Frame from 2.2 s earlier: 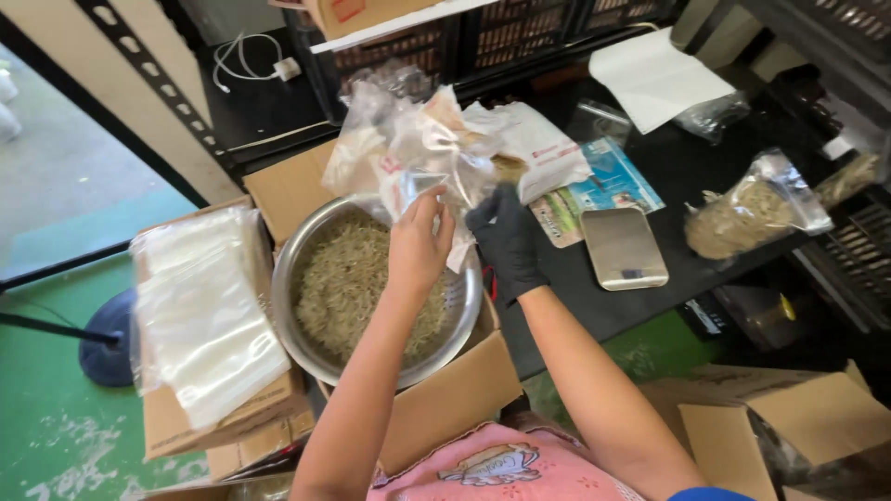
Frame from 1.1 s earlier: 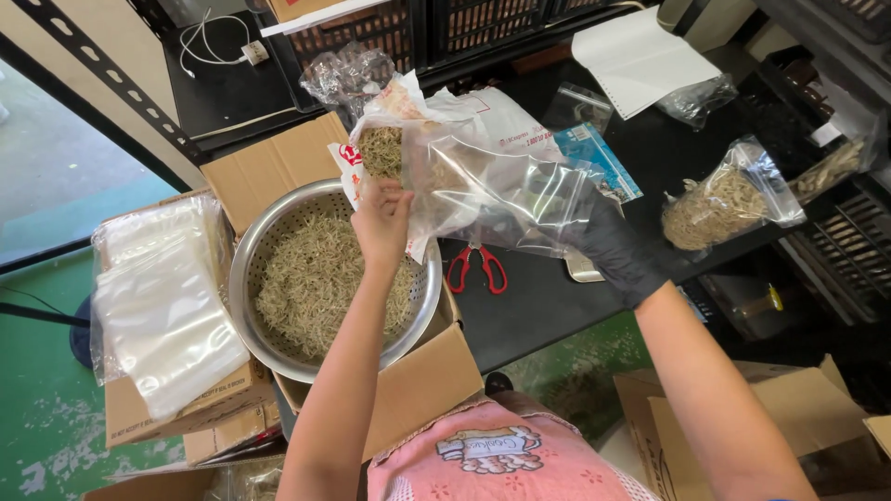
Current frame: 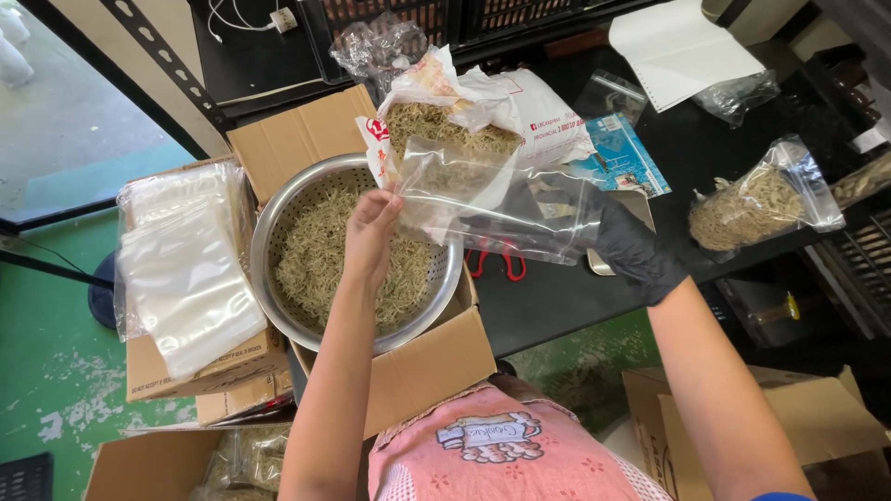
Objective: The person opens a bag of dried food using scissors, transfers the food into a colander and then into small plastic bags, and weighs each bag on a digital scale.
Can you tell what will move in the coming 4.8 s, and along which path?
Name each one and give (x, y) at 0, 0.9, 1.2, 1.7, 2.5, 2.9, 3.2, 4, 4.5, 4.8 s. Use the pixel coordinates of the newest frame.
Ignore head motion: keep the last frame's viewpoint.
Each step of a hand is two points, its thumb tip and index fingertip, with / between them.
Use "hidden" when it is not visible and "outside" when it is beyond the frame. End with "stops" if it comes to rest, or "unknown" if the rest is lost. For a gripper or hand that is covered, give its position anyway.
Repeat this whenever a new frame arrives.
clear plastic zip bag: (494, 202) (243, 228) (220, 236) (230, 249) (319, 249) (338, 254) (342, 254) (343, 260) (306, 261) (302, 260)
handful of dried food strands: hidden hidden hidden (353, 262) (362, 143) (357, 188) (347, 200) hidden hidden hidden
left hand: (404, 194)/(398, 195) (262, 220)/(185, 183) (248, 230)/(153, 196) (261, 240)/(142, 205) (364, 236)/(303, 206) (375, 229)/(330, 223) (382, 232)/(336, 215) (374, 232)/(321, 215) (324, 237)/(267, 237) (319, 243)/(263, 242)
right hand: (547, 229)/(545, 171) (348, 261)/(345, 216) (354, 314)/(323, 268) (364, 285)/(340, 238) (397, 172)/(369, 113) (382, 200)/(368, 167) (360, 213)/(350, 191) (334, 196)/(330, 196) (386, 230)/(352, 199) (379, 304)/(349, 249)

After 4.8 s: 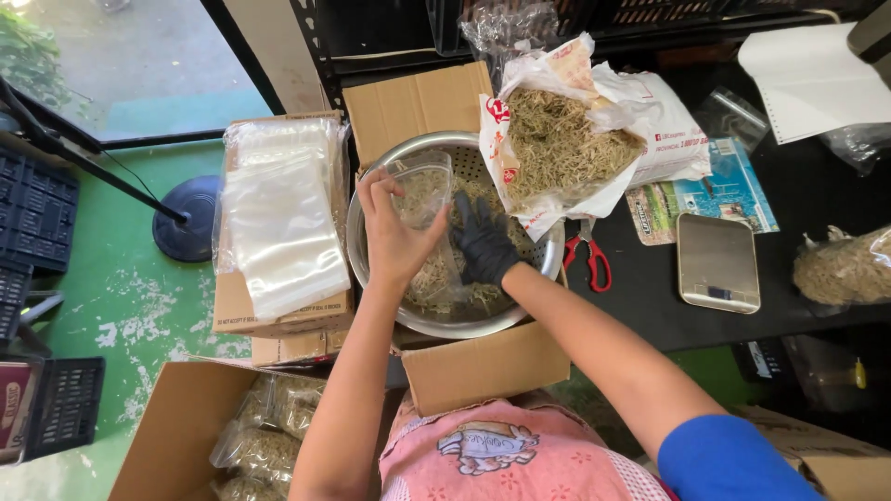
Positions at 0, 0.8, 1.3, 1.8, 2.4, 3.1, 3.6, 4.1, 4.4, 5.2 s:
clear plastic zip bag: (429, 223) (440, 228) (464, 235) (459, 232) (471, 238) (454, 252) (439, 235) (414, 231) (412, 232) (459, 243)
handful of dried food strands: hidden (490, 182) (486, 148) (458, 167) hidden hidden hidden hidden hidden hidden
handful of dried food strands: hidden hidden hidden hidden hidden hidden hidden hidden (457, 204) (465, 176)
left hand: (445, 208)/(399, 197) (457, 201)/(417, 188) (499, 205)/(453, 176) (493, 200)/(451, 177) (492, 199)/(456, 180) (462, 226)/(453, 228) (414, 227)/(401, 235) (387, 231)/(376, 233) (376, 229)/(366, 232) (465, 205)/(463, 204)
right hand: (463, 281)/(443, 220) (487, 207)/(494, 148) (511, 172)/(471, 123) (456, 195)/(460, 159) (460, 188)/(460, 183) (464, 195)/(453, 195) (495, 161)/(470, 164) (445, 210)/(450, 192) (467, 229)/(461, 181) (480, 170)/(452, 156)

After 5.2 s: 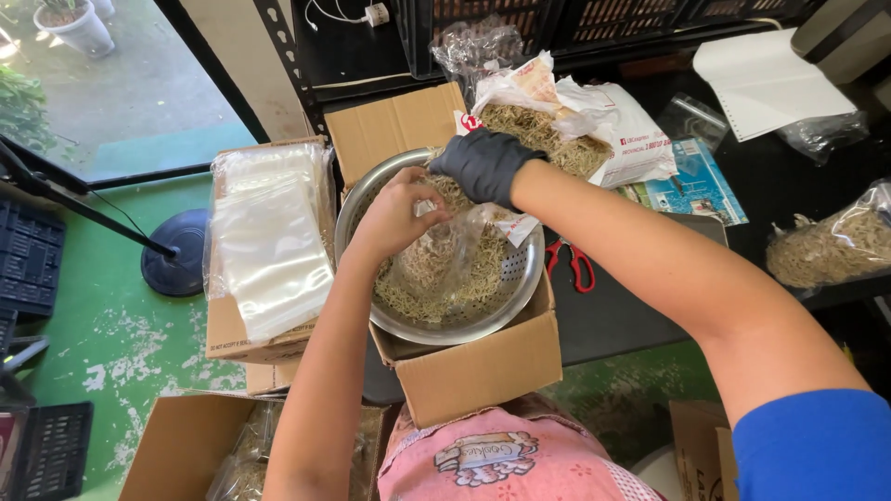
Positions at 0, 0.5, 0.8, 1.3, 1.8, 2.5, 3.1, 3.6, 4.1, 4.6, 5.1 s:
clear plastic zip bag: (443, 250) (438, 250) (440, 252) (437, 257) (437, 252) (437, 257) (432, 156) (503, 140) (741, 178) (766, 194) (704, 220)
left hand: (446, 214)/(444, 213) (434, 220)/(435, 218) (435, 224)/(437, 222) (435, 234)/(440, 231) (437, 248)/(432, 243) (441, 239)/(432, 236) (443, 241)/(408, 198) (497, 238)/(496, 240) (650, 242)/(640, 245) (645, 255)/(638, 255) (686, 236)/(649, 249)
right hand: (459, 181)/(432, 171) (452, 192)/(435, 174) (434, 207)/(430, 207) (459, 231)/(442, 223) (456, 175)/(434, 181) (466, 209)/(432, 210) (442, 136)/(439, 132) (539, 113)/(543, 99) (756, 166)/(765, 181) (798, 213)/(801, 185) (719, 272)/(727, 270)

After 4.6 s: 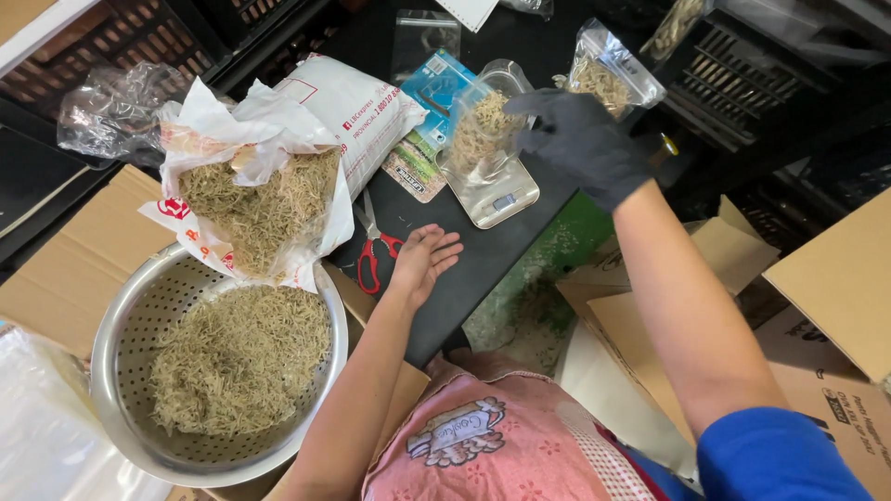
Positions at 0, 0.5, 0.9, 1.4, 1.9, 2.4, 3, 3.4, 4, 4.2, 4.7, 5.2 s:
clear plastic zip bag: (484, 136) (475, 157) (475, 157) (475, 157) (475, 157) (475, 157) (475, 157) (475, 157) (473, 178) (473, 175) stops
handful of dried food strands: hidden hidden hidden hidden hidden (242, 354) (232, 319) (351, 178) (475, 138) hidden hidden hidden
left hand: (438, 233)/(438, 228) (467, 183)/(454, 203) (435, 182)/(435, 201) (387, 228)/(405, 224) (222, 414)/(215, 389) (223, 424)/(214, 401) (246, 349)/(278, 324) (326, 245)/(357, 226) (442, 77)/(440, 105) (448, 73)/(450, 107) (451, 110)/(443, 144) (460, 315)/(445, 301)
right hand: (518, 143)/(507, 110) (527, 179)/(534, 171) (496, 214)/(510, 207) (459, 251)/(468, 249) (274, 370)/(245, 302) (240, 371)/(223, 348) (215, 330)/(215, 287) (348, 176)/(338, 145) (474, 151)/(458, 125) (477, 161)/(474, 144) (466, 138)/(465, 120) (445, 256)/(444, 227)

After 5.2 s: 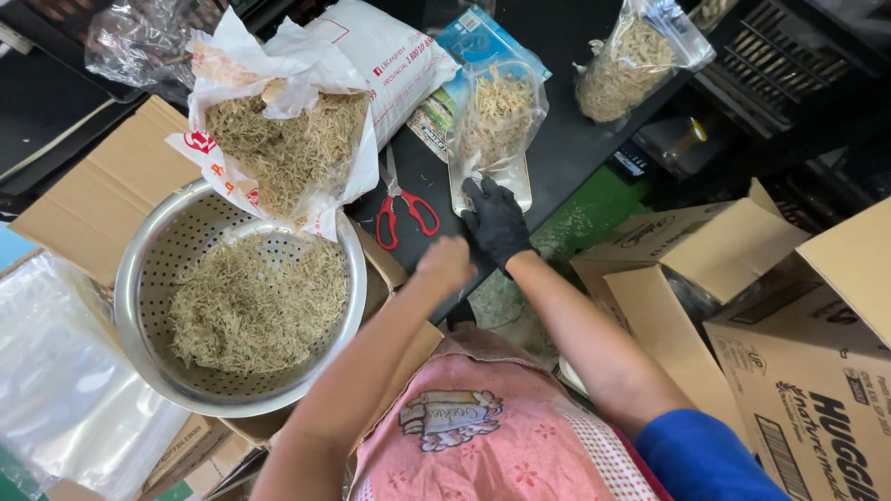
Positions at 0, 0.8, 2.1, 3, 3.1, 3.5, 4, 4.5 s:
small clump of dried food strands: hidden hidden hidden (257, 264) (256, 261) (263, 217) (511, 54) hidden
left hand: (473, 270)/(459, 256) (471, 266)/(472, 270) (266, 268)/(272, 262) (240, 339)/(244, 330) (234, 326)/(237, 316) (273, 222)/(287, 214) (477, 12)/(490, 42) (484, 57)/(489, 35)
right hand: (462, 209)/(464, 179) (465, 203)/(464, 195) (316, 274)/(307, 265) (251, 277)/(247, 250) (252, 268)/(249, 242) (256, 226)/(248, 189) (507, 69)/(509, 31) (512, 63)/(511, 66)

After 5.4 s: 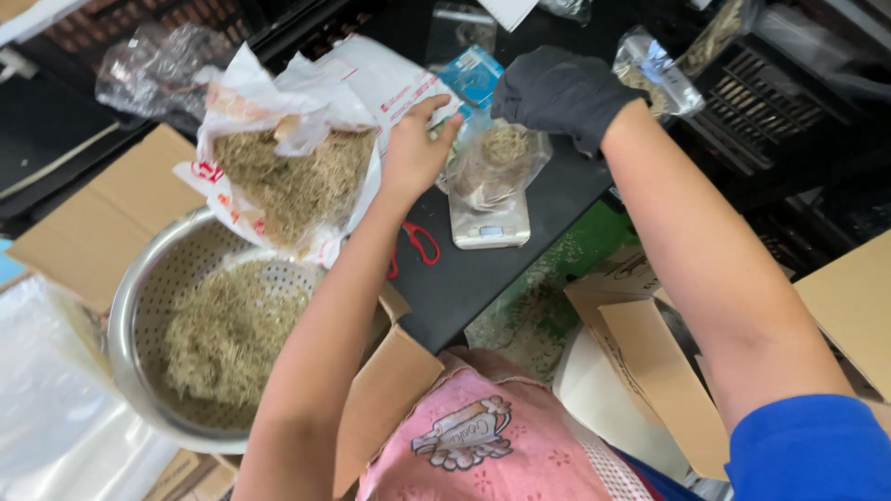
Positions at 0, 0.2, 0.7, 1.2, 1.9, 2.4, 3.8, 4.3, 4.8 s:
small clump of dried food strands: hidden hidden hidden (269, 331) (281, 324) (286, 301) hidden hidden hidden
left hand: (456, 117)/(449, 98) (335, 213)/(329, 187) (226, 383)/(221, 358) (223, 380)/(220, 361) (225, 375)/(225, 362) (224, 358)/(226, 342) (298, 274)/(300, 260) (251, 354)/(243, 328) (234, 352)/(231, 330)
right hand: (504, 122)/(510, 109) (377, 217)/(379, 214) (259, 386)/(242, 305) (262, 344)/(259, 314) (274, 334)/(280, 306) (283, 295)/(296, 293) (335, 323)/(326, 305) (325, 327)/(309, 308) (281, 321)/(290, 296)

